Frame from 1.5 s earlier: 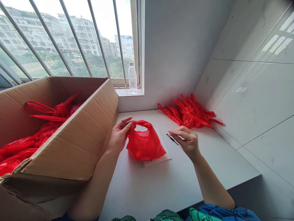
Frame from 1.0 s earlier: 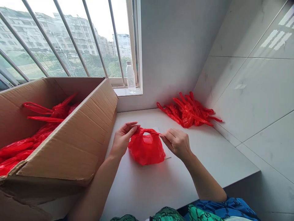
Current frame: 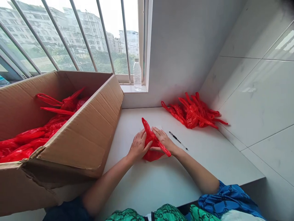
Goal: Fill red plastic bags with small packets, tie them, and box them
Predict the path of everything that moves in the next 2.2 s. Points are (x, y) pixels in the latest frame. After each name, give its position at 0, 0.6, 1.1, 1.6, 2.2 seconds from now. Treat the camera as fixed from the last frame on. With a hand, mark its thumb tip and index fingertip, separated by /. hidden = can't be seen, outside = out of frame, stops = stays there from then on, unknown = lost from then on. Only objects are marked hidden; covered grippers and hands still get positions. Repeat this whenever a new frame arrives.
left hand: (152, 141)/(150, 131) (150, 145)/(149, 135) (149, 147)/(149, 137) (150, 147)/(149, 138) (150, 144)/(150, 137)
right hand: (150, 147)/(151, 129) (149, 151)/(149, 134) stops

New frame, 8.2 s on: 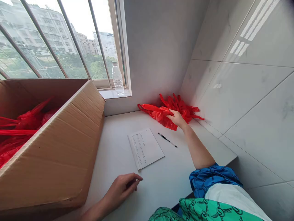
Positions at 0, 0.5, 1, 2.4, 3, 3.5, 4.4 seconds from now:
red plastic bag: (165, 118) (140, 151) (137, 145) (140, 152) stops
left hand: (138, 181)/(142, 182) (126, 147)/(124, 141) (131, 148)/(125, 132) (138, 149)/(137, 139) unknown
right hand: (166, 114)/(164, 112) (149, 142)/(147, 140) (154, 139)/(148, 138) (139, 147)/(141, 135) (139, 147)/(141, 135) unknown

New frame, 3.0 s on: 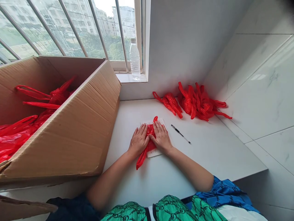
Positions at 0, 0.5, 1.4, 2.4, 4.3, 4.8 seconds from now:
red plastic bag: (150, 139) (150, 139) (150, 139) (150, 138) outside (18, 129)

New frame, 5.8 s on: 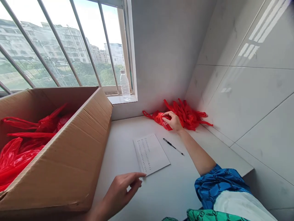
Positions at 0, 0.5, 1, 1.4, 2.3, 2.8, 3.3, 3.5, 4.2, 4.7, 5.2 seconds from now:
red plastic bag: (164, 121) (144, 150) (145, 155) (147, 152) (153, 148) (147, 156) (147, 155) (150, 156) (157, 160) (157, 158) (154, 156)
left hand: (139, 182)/(146, 177) (139, 147)/(142, 141) (141, 147)/(141, 150) (137, 148)/(137, 142) (126, 133)/(127, 133) (128, 150)/(130, 146) (124, 157)/(115, 140) (129, 159)/(122, 140) (143, 170)/(135, 143) (145, 170)/(136, 143) (145, 165)/(144, 146)
right hand: (163, 118)/(163, 117) (153, 145)/(151, 145) (152, 145)/(150, 146) (160, 144)/(160, 139) (175, 133)/(176, 127) (146, 152)/(148, 156) (157, 158)/(159, 152) (169, 162)/(163, 150) unknown

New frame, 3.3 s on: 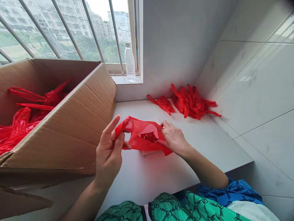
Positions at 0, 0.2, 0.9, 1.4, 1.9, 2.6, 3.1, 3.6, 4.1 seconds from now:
red plastic bag: (147, 136) (150, 137) (157, 141) (156, 140) (154, 138) (156, 136) (157, 132) (150, 134) (151, 132)
left hand: (124, 135)/(115, 118) (129, 138)/(122, 119) (142, 149)/(135, 123) (144, 149)/(136, 123) (145, 144)/(144, 127) (140, 141)/(140, 125) (127, 116)/(119, 100) (142, 113)/(141, 97) (150, 120)/(149, 107)
right hand: (157, 140)/(159, 135) (168, 145)/(163, 133) unknown

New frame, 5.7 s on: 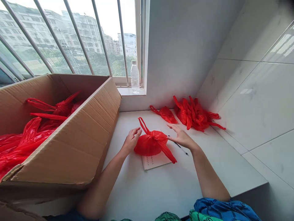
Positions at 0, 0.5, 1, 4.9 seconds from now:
left hand: (141, 129)/(141, 127) (147, 139)/(149, 134) (148, 140)/(149, 135) unknown
right hand: (167, 137)/(165, 124) (153, 149)/(152, 133) unknown

